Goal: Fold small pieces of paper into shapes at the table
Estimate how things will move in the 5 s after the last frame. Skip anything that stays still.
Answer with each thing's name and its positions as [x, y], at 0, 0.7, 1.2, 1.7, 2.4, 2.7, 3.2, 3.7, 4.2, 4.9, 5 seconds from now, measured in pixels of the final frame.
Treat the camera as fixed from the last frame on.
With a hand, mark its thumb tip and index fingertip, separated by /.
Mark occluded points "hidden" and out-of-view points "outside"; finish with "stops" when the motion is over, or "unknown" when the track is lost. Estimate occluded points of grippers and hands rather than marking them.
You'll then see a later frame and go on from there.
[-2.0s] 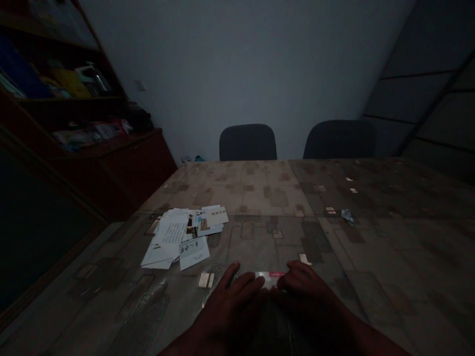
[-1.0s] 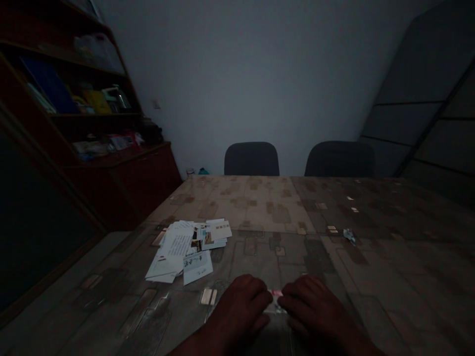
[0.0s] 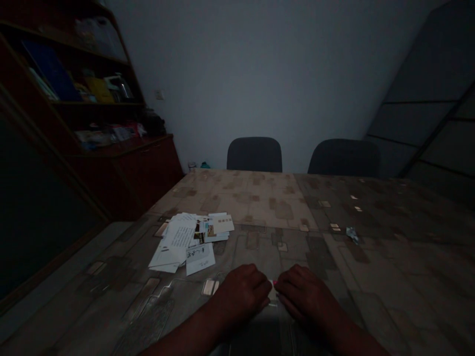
small folded paper with red print: [273, 291] [274, 287] [273, 290] [279, 285] [277, 295] [278, 294] [271, 276] [272, 288] [270, 291] stops
left hand: [269, 294]/[263, 294] [267, 286]/[271, 292] [256, 286]/[262, 294] [244, 280]/[250, 286] [265, 291]/[274, 285] [259, 285]/[275, 284] [257, 274]/[261, 279] [263, 287]/[267, 291] [266, 287]/[268, 295] [269, 295]/[272, 301] [271, 307]/[273, 297]
right hand: [283, 292]/[275, 291] [284, 286]/[279, 291] [292, 273]/[288, 280] [287, 278]/[291, 291] [277, 282]/[283, 295] [277, 280]/[282, 295] [279, 281]/[279, 279] [277, 289]/[277, 297] [276, 291]/[277, 300] [275, 291]/[279, 294] [275, 290]/[279, 286]

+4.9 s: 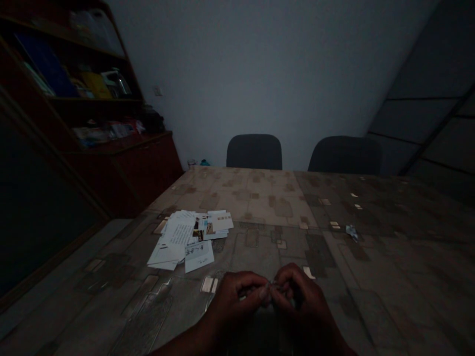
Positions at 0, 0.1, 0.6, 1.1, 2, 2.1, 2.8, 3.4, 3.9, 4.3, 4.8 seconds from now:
small folded paper with red print: [272, 291] [270, 290] [267, 293] [271, 293] [269, 292] [269, 297] [266, 296] [272, 299] [274, 297] [268, 297] [271, 301]
left hand: [268, 293]/[271, 299] [270, 305]/[272, 295] [265, 294]/[269, 288] [268, 296]/[265, 306] [263, 290]/[263, 299] [262, 292]/[262, 302] [261, 285]/[261, 292] [265, 296]/[261, 308] [263, 294]/[269, 298] [263, 303]/[253, 310] [263, 305]/[254, 314]

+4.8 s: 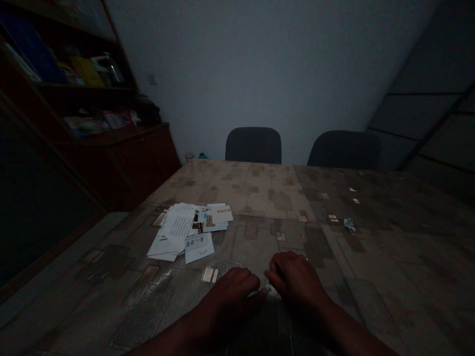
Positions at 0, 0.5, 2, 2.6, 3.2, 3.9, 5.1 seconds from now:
left hand: [262, 294]/[253, 302] [261, 296]/[266, 295] [259, 301]/[274, 291] [246, 292]/[262, 292] [246, 288]/[269, 287] [271, 295]/[271, 290] [273, 294]/[270, 295]
right hand: [271, 272]/[273, 276] [275, 275]/[276, 277] [285, 292]/[277, 299] [280, 293]/[269, 294] [290, 301]/[280, 305] [282, 292]/[279, 297] [285, 291]/[289, 307]

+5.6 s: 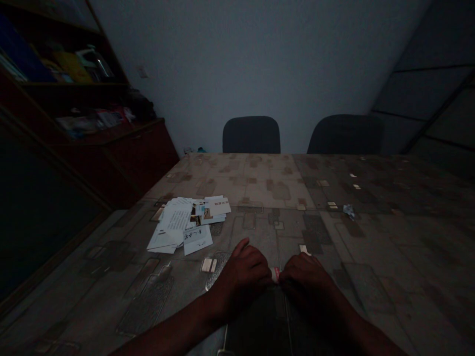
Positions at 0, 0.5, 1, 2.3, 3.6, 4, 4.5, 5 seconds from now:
left hand: [272, 277]/[267, 282] [270, 278]/[267, 284] [271, 278]/[267, 284] [270, 280]/[269, 283] [265, 276]/[267, 280] [265, 277]/[268, 282] [265, 277]/[269, 280] [263, 288]/[269, 290]
right hand: [283, 275]/[286, 289] [284, 273]/[288, 288] [283, 274]/[288, 289] [290, 287]/[289, 292] [295, 306]/[277, 290] [291, 310]/[276, 290] [292, 304]/[277, 287] [293, 302]/[278, 287]

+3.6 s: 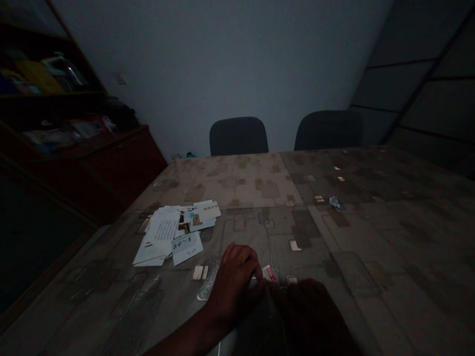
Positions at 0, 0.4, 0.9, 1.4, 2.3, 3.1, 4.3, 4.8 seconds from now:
left hand: [258, 276]/[260, 280] [257, 277]/[260, 281] [258, 277]/[261, 280] [257, 288]/[262, 290] [258, 279]/[262, 280] [258, 276]/[260, 280] [254, 284]/[261, 284] [255, 285]/[265, 290]
right hand: [288, 302]/[270, 289] [285, 307]/[269, 289] [285, 301]/[270, 286] [286, 299]/[271, 285] [286, 287]/[270, 283] [274, 270]/[274, 279] [273, 269]/[272, 274] [298, 295]/[282, 293]

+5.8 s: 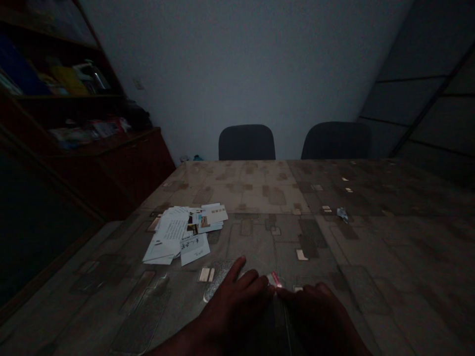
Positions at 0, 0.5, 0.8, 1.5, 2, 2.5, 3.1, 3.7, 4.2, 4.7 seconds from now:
left hand: [263, 295]/[271, 298] [261, 299]/[269, 295] [258, 296]/[269, 292] [256, 293]/[270, 288] [257, 289]/[270, 281] [257, 297]/[276, 290] [254, 302]/[275, 296] [254, 297]/[268, 294] [248, 314]/[253, 315] [276, 343]/[280, 316]
right hand: [296, 302]/[280, 295] [299, 306]/[276, 290] [294, 306]/[274, 292] [289, 278]/[279, 278] [278, 287]/[276, 288] [280, 288]/[274, 286] [277, 289]/[276, 289] [276, 286]/[279, 290] [272, 282]/[278, 288] [278, 282]/[277, 286]

